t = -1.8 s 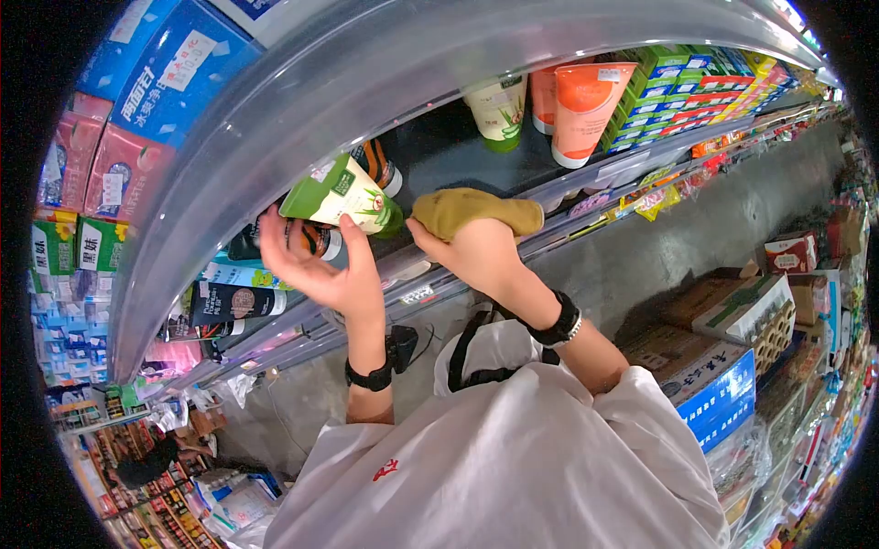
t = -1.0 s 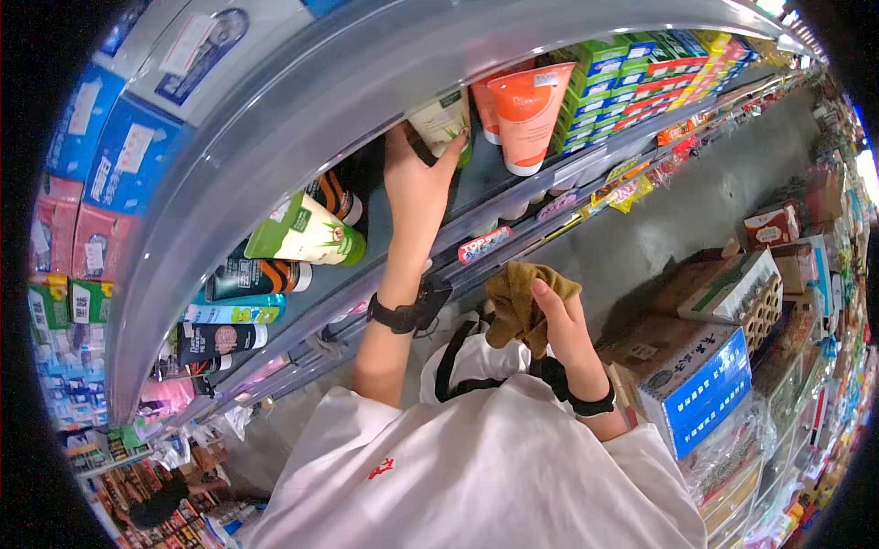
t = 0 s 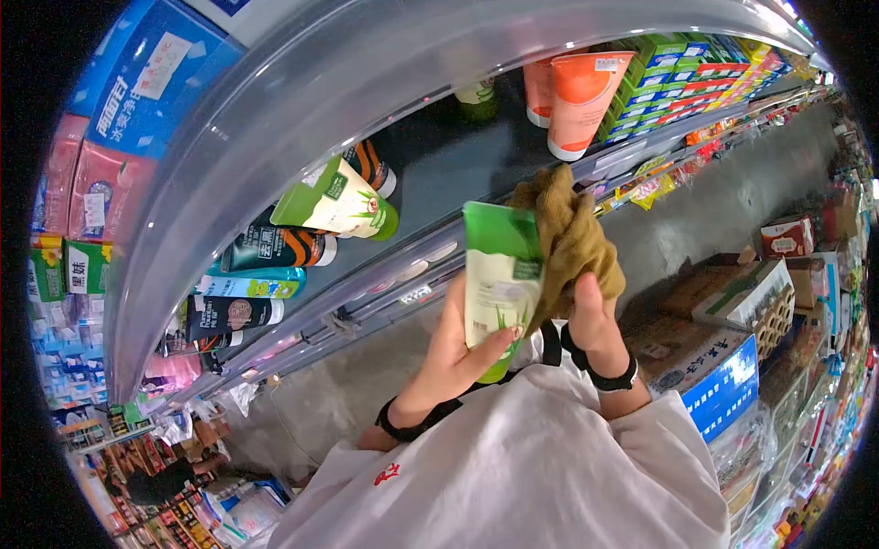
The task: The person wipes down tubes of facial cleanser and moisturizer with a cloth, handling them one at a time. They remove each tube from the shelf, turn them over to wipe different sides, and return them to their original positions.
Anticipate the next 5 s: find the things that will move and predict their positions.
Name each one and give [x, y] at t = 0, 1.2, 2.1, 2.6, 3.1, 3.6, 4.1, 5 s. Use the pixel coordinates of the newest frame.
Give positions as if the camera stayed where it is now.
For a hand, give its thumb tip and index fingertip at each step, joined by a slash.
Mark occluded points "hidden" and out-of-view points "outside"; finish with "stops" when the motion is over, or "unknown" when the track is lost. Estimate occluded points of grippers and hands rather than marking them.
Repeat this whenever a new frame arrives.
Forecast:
olive-brown cloth: [570, 240] [595, 260] [536, 237] [541, 269] [515, 278] [531, 288] [523, 304] [542, 310]
green and cream aloe tube: [500, 285] [506, 302] [502, 315] [468, 268] [457, 241] [469, 253] [488, 228] [500, 239]
left hand: [509, 333]/[485, 270] [507, 347]/[492, 286] [503, 358]/[506, 314] [485, 304]/[463, 259] [436, 258]/[452, 221] [444, 266]/[469, 234] [461, 257]/[489, 220] [491, 267]/[475, 217]
right hand: [572, 277]/[561, 229] [673, 291]/[626, 257] [592, 215]/[541, 208] [533, 291]/[517, 254] [485, 337]/[484, 277] [515, 343]/[506, 294] [488, 352]/[483, 322] [498, 346]/[499, 315]

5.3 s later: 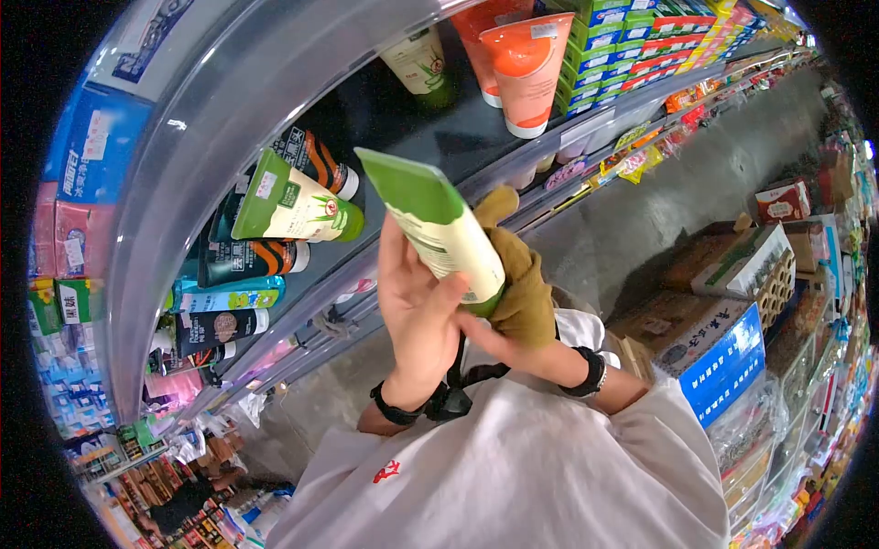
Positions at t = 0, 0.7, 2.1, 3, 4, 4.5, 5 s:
olive-brown cloth: [519, 281] [563, 266] [542, 222] [490, 264] [477, 279] [472, 260] [475, 247]
green and cream aloe tube: [442, 236] [439, 234] [445, 245] [414, 290] [336, 292] [377, 296] [408, 307]
left hand: [467, 273]/[420, 206] [346, 221]/[476, 162] [387, 204]/[464, 174] [441, 369]/[363, 205] [307, 394]/[245, 224] [306, 373]/[311, 199] [369, 414]/[346, 219]
right hand: [459, 319]/[484, 248] [543, 350]/[523, 293] [597, 209]/[552, 169] [489, 231]/[466, 235] [513, 217]/[442, 232] [499, 212]/[431, 228] [505, 208]/[435, 228]

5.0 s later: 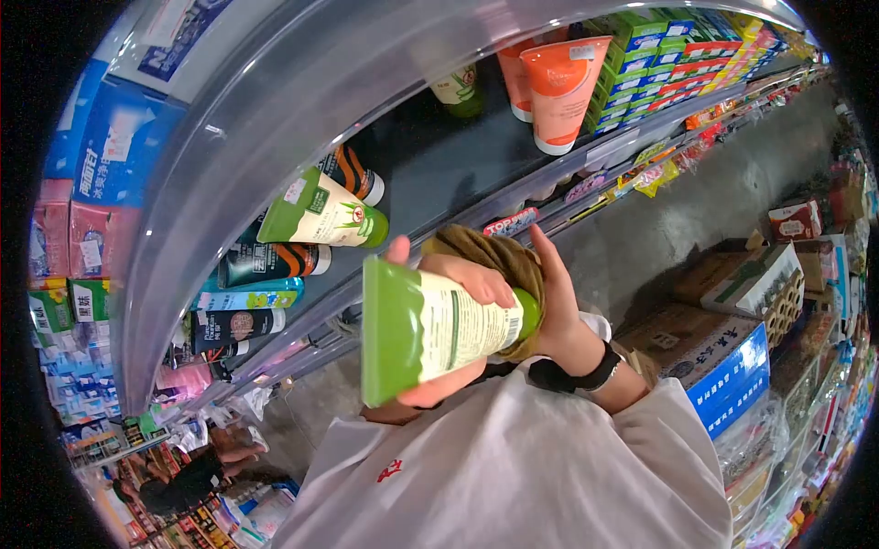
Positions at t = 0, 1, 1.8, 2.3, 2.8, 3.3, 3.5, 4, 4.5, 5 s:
olive-brown cloth: [503, 264] [543, 294] [533, 309] [538, 267] [543, 269] [530, 272] [530, 274] [533, 276] [553, 266] [559, 273]
green and cream aloe tube: [444, 325] [486, 261] [471, 261] [395, 182] [395, 175] [375, 179] [370, 180] stops
green and cream aloe tube: [457, 89] [457, 89] [457, 89] [457, 89] [457, 89] [457, 89] [457, 89] [457, 89] [453, 102] [448, 115]
left hand: [400, 427]/[384, 234] [491, 320]/[484, 179] [474, 316]/[417, 188] [426, 198]/[330, 149] [393, 174]/[335, 125] [357, 174]/[320, 148] [360, 174]/[316, 148] [487, 106]/[416, 64] [473, 76]/[444, 61] [464, 125]/[421, 111]
right hand: [534, 226]/[464, 242] [567, 244]/[521, 243] [517, 278]/[497, 271] [547, 241]/[536, 228] [550, 246]/[538, 239] [534, 250]/[524, 241] [532, 250]/[523, 242] [541, 251]/[530, 244] [565, 246]/[553, 239] [589, 253]/[558, 239]

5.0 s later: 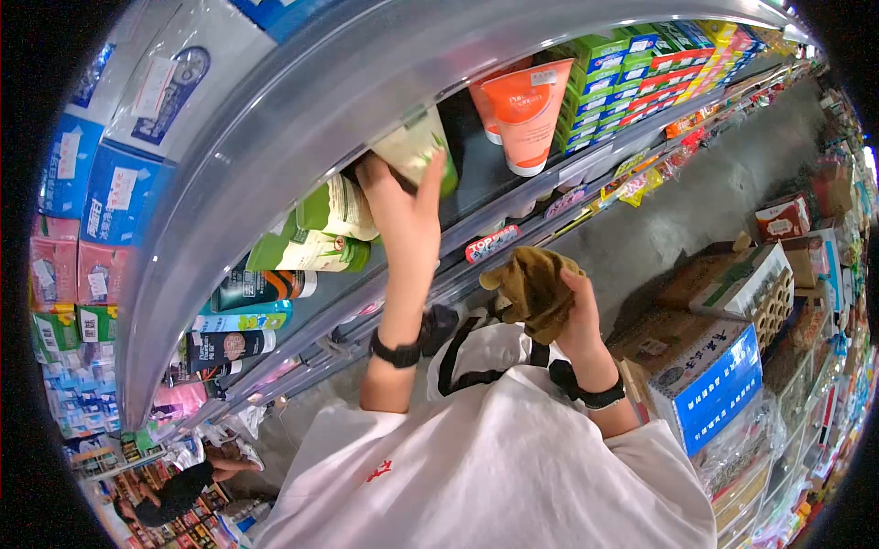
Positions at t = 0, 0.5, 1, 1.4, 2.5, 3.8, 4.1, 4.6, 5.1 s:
olive-brown cloth: [533, 291] [549, 320] [559, 276] [530, 302] [567, 277] [481, 328] [465, 321] [477, 307] [493, 336]
green and cream aloe tube: [416, 148] [466, 274] [496, 327] [463, 312] [482, 338] [410, 363] [404, 366] [401, 353] [401, 345]
left hand: [435, 154]/[394, 142] [493, 307]/[461, 255] [473, 327]/[491, 280] [445, 309]/[466, 268] [468, 334]/[486, 316] [410, 360]/[429, 351] [406, 350]/[427, 340] [395, 341]/[419, 330] [410, 333]/[430, 313]
right hand: [561, 271]/[531, 258] [512, 414]/[499, 329] [510, 355]/[526, 269] [513, 405]/[493, 325] [521, 275]/[521, 267] [506, 320]/[494, 296] [446, 326]/[443, 311] [490, 297]/[483, 278] [466, 352]/[481, 314]

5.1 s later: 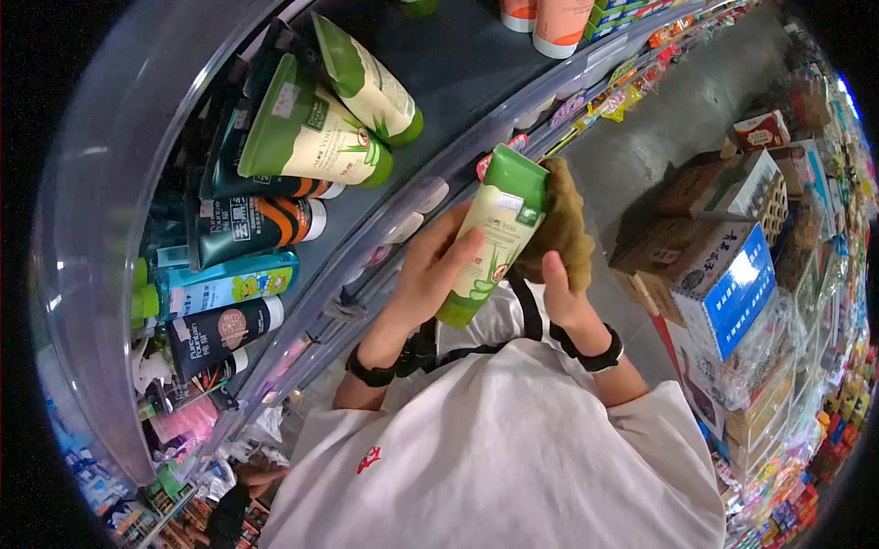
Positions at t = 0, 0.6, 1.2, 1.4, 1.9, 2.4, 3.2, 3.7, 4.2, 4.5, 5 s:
olive-brown cloth: [564, 229] [521, 237] [535, 250] [550, 267] [549, 290] [490, 221] [515, 243] [499, 255] [489, 257] [528, 232] [541, 216]
green and cream aloe tube: [494, 233] [473, 226] [480, 212] [469, 224] [432, 247] [440, 202] [466, 223] [445, 225] [448, 276] [446, 323] [444, 314]
left hand: [482, 231]/[495, 207] [449, 218]/[473, 203] [491, 252]/[439, 161] [447, 235]/[441, 173] [357, 209]/[464, 205] [426, 208]/[469, 179] [464, 242]/[496, 172] [436, 240]/[474, 177] [452, 258]/[465, 207] [451, 249]/[478, 261] [432, 263]/[474, 278]
right hand: [537, 254]/[544, 207] [471, 307]/[472, 244] [480, 279]/[512, 199] [511, 300]/[504, 235] [508, 330]/[498, 277] [443, 296]/[445, 214] [467, 307]/[479, 227] [454, 319]/[465, 238] [454, 290]/[460, 232] [454, 242]/[465, 237] [604, 150]/[588, 145]

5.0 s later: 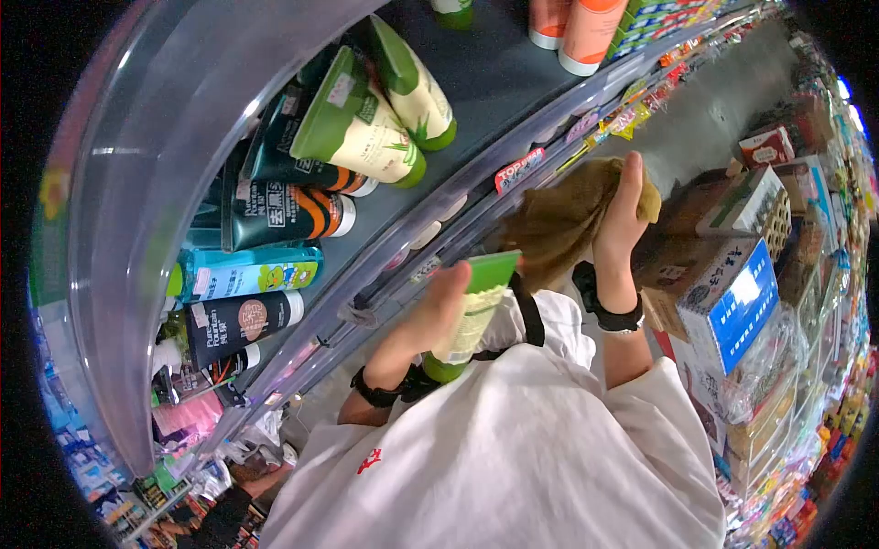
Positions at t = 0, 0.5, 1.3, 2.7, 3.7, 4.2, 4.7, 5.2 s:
olive-brown cloth: [566, 222] [542, 254] [517, 298] [584, 255] [632, 204] [628, 200] [629, 196] [625, 191]
green and cream aloe tube: [471, 313] [496, 341] [430, 266] [531, 84] hidden hidden [444, 38] hidden
left hand: [464, 262]/[500, 281] [539, 285]/[535, 292] [326, 357]/[449, 180] [621, 133]/[499, 5] outside outside outside outside
right hand: [625, 162]/[611, 157] [533, 240]/[523, 237] [479, 382]/[467, 322] [602, 234]/[586, 222] [649, 181]/[633, 175] [642, 177]/[627, 172] [642, 173]/[627, 168] [639, 170]/[625, 166]

